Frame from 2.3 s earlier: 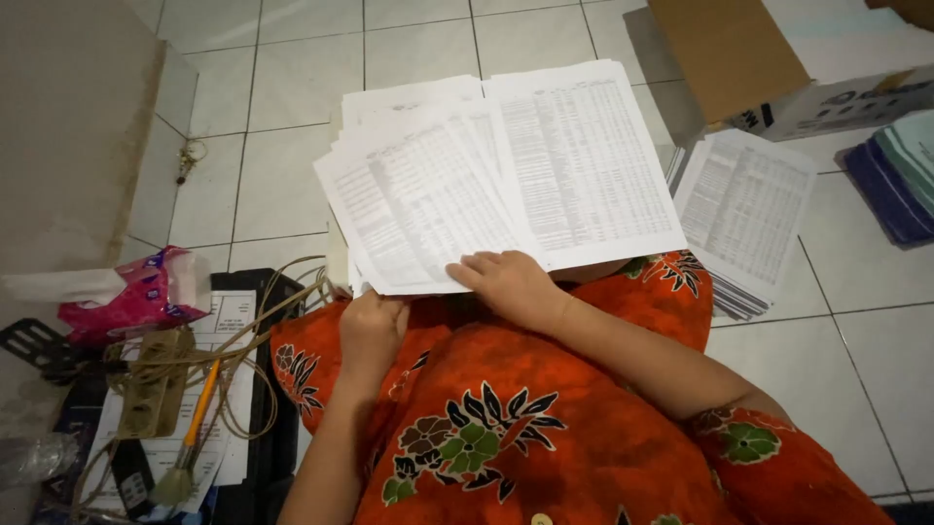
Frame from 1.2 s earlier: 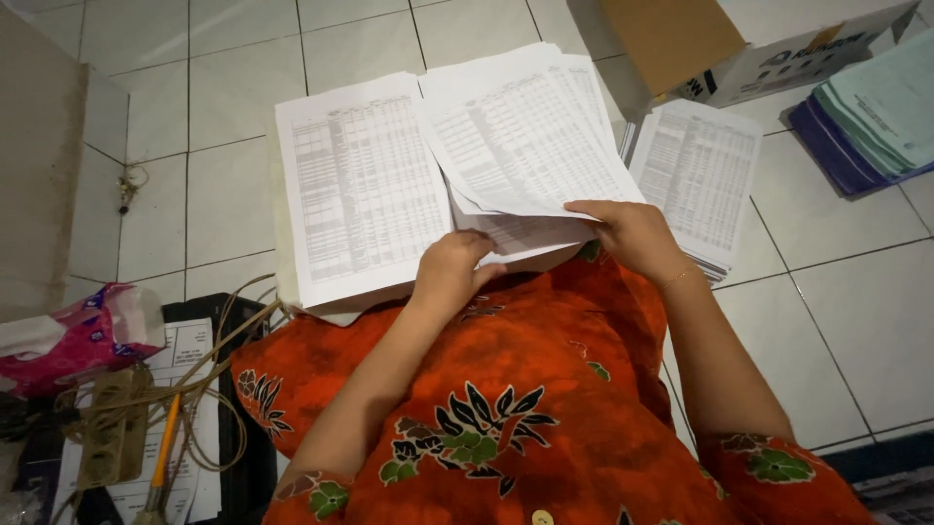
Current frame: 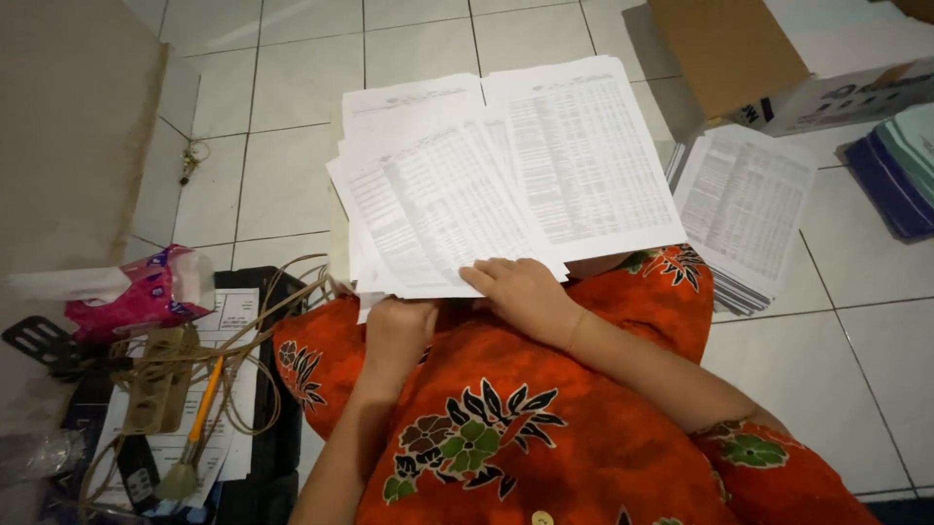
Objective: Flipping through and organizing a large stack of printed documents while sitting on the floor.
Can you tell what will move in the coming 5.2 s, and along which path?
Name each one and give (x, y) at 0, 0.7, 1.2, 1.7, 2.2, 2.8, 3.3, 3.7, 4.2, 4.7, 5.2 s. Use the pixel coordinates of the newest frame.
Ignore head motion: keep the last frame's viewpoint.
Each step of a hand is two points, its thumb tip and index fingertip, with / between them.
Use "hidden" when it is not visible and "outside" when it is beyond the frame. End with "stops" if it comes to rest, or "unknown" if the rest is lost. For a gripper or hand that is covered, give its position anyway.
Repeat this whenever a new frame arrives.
bunch of printed sheets: (438, 207) (441, 306) (478, 320) (509, 156) (502, 129) (506, 109) (503, 103) (660, 105) (771, 219) (738, 202) (744, 197)
left hand: (432, 305)/(421, 330) (398, 347)/(391, 313) (406, 338)/(408, 303) (410, 229)/(404, 204) (394, 166)/(356, 108) (409, 191)/(407, 161) (433, 218)/(429, 192) (569, 191)/(559, 141) (711, 225)/(707, 205) (686, 218)/(673, 215) (626, 103)/(613, 82)
right hand: (484, 299)/(463, 273) (527, 376)/(497, 331) (569, 298)/(548, 290) (590, 211)/(611, 164) (564, 162)/(615, 99) (567, 171)/(598, 122) (551, 207)/(565, 169) (700, 224)/(737, 192) (798, 282)/(834, 266) (768, 268)/(794, 259) (740, 220)/(757, 203)

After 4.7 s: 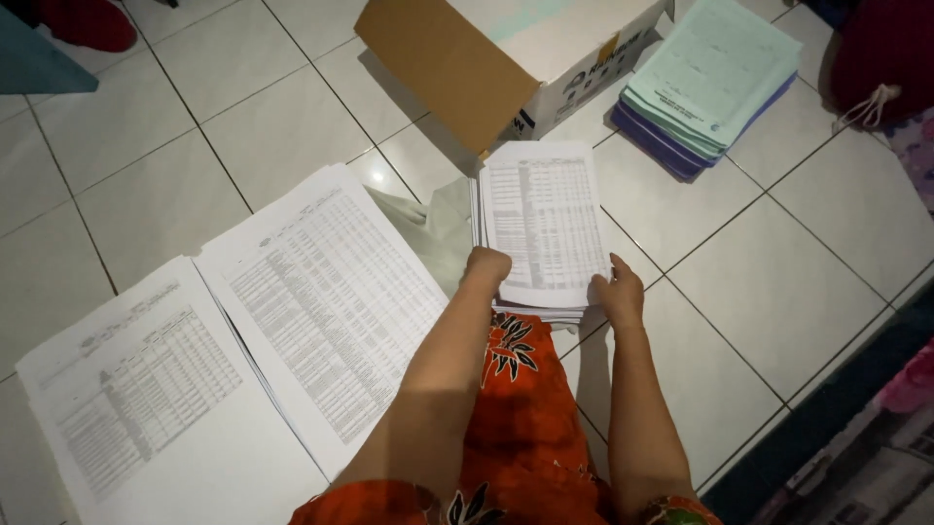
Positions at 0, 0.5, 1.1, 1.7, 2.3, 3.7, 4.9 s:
bunch of printed sheets: hidden hidden (366, 330) (183, 434) (232, 316) (150, 439) (332, 327)
left hand: (501, 272)/(492, 267) (333, 283)/(317, 247) outside outside (307, 504)/(282, 491) outside (329, 438)/(330, 444)
right hand: (595, 278)/(613, 255) (534, 294)/(541, 267) (443, 433)/(403, 389) (282, 513)/(223, 512) (347, 334)/(338, 328) (279, 484)/(221, 490) (445, 391)/(402, 379)

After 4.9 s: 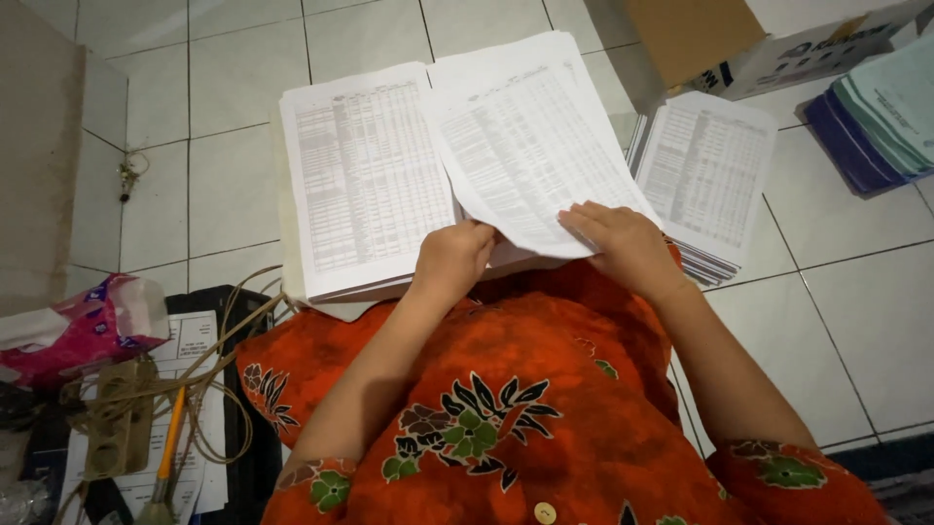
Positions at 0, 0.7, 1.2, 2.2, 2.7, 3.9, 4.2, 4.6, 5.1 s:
bunch of printed sheets: (533, 153) (386, 202) (453, 82) (549, 149) (544, 145) (405, 220) (413, 281) (417, 318) (398, 122)
left hand: (488, 244)/(485, 250) (385, 310)/(378, 326) (468, 267)/(459, 246) (490, 246)/(488, 253) (503, 250)/(505, 245) (410, 325)/(386, 323) (327, 323)/(328, 321) (355, 348)/(335, 305) (289, 225)/(257, 183)
right hand: (592, 250)/(566, 222) (443, 271)/(421, 256) (553, 128)/(551, 141) (588, 245)/(566, 221) (585, 232)/(569, 224) (461, 313)/(442, 308) (491, 360)/(457, 370) (555, 259)/(539, 232) (550, 173)/(568, 118)

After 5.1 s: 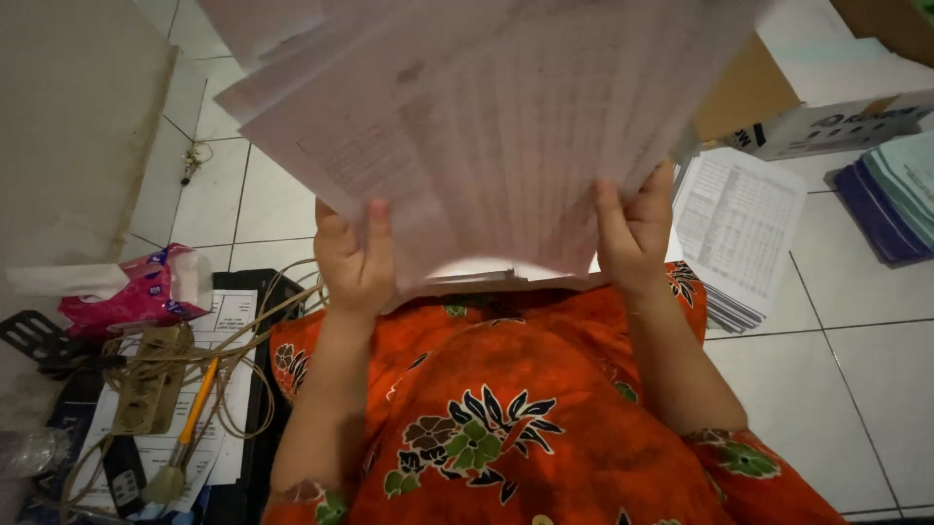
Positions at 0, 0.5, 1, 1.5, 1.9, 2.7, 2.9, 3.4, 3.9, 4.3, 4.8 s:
bunch of printed sheets: (489, 124) (500, 156) (508, 139) (510, 124) (511, 116) (685, 147) (766, 216) (748, 214) stops
left hand: (379, 200)/(364, 158) (413, 203)/(392, 164) (424, 222)/(422, 196) (432, 222)/(435, 200) (437, 219)/(440, 197) (610, 211)/(601, 164) (703, 247)/(693, 216) (681, 230)/(672, 211) (719, 231)/(690, 221) (572, 184)/(563, 146) (453, 320)/(416, 257)
right hand: (610, 186)/(633, 140) (590, 183)/(623, 135) (570, 199)/(594, 158) (560, 215)/(575, 177) (558, 216)/(572, 180) (726, 262)/(753, 232) (790, 309)/(833, 287) (775, 278)/(797, 269) (771, 284)/(790, 284) (677, 239)/(703, 209) (611, 304)/(598, 256)

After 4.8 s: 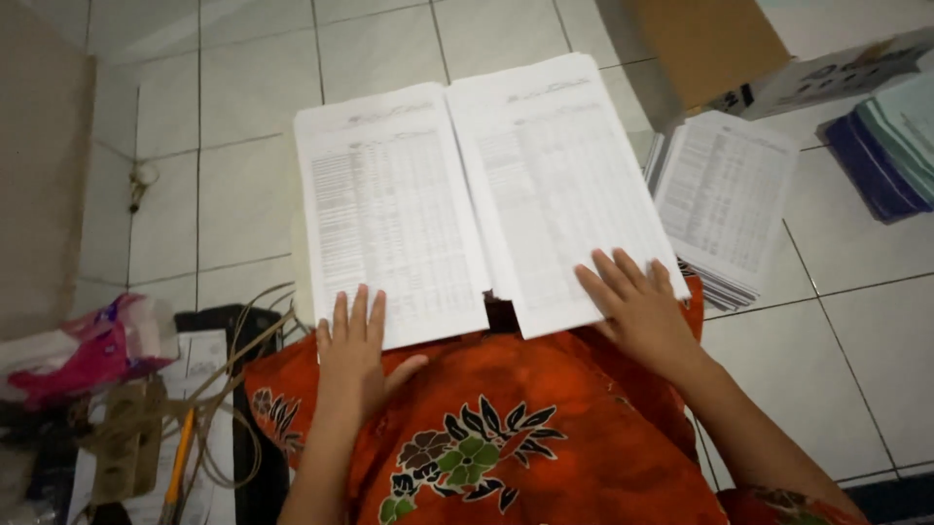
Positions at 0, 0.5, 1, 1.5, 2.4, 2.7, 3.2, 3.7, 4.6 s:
bunch of printed sheets: (562, 204) (478, 194) (382, 214) (592, 110) (409, 141) (399, 229) (502, 173) (577, 181) (412, 140)
left hand: (428, 363)/(381, 298) (385, 336)/(391, 328) (390, 331)/(389, 323) (530, 307)/(498, 296) (428, 337)/(378, 288) (386, 331)/(385, 347) (476, 302)/(464, 290) (519, 301)/(503, 284) (412, 337)/(371, 287)
right hand: (595, 323)/(578, 274) (529, 285)/(494, 247) (443, 312)/(416, 289) (661, 145)/(647, 147) (512, 214)/(481, 198) (449, 309)/(417, 285) (571, 174)/(538, 171) (653, 263)/(611, 239) (519, 211)/(484, 193)

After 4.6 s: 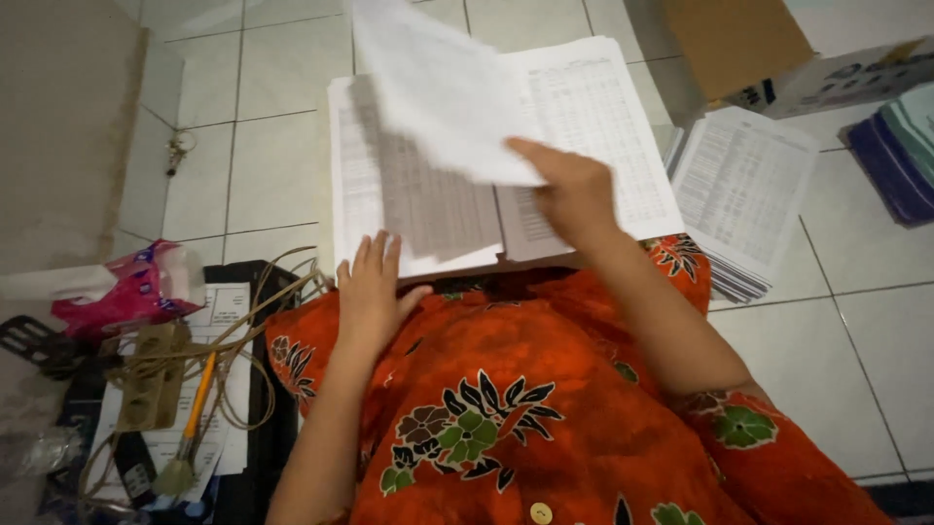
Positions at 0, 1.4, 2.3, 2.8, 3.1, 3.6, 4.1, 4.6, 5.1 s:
bunch of printed sheets: (445, 95) (583, 144) (452, 106) (415, 173) (410, 166) (414, 168) (433, 242) (454, 291) (428, 102)
left hand: (430, 290)/(396, 240) (537, 266)/(520, 246) (411, 292)/(406, 274) (403, 277)/(397, 265) (395, 275)/(397, 263) (413, 270)/(395, 264) (334, 278)/(388, 286) (398, 319)/(382, 275) (362, 208)/(353, 179)
right hand: (541, 171)/(509, 149) (659, 222)/(629, 199) (540, 174)/(510, 155) (474, 233)/(440, 213) (478, 228)/(411, 208) (448, 259)/(454, 258) (493, 341)/(440, 335) (543, 257)/(532, 265) (552, 179)/(572, 135)

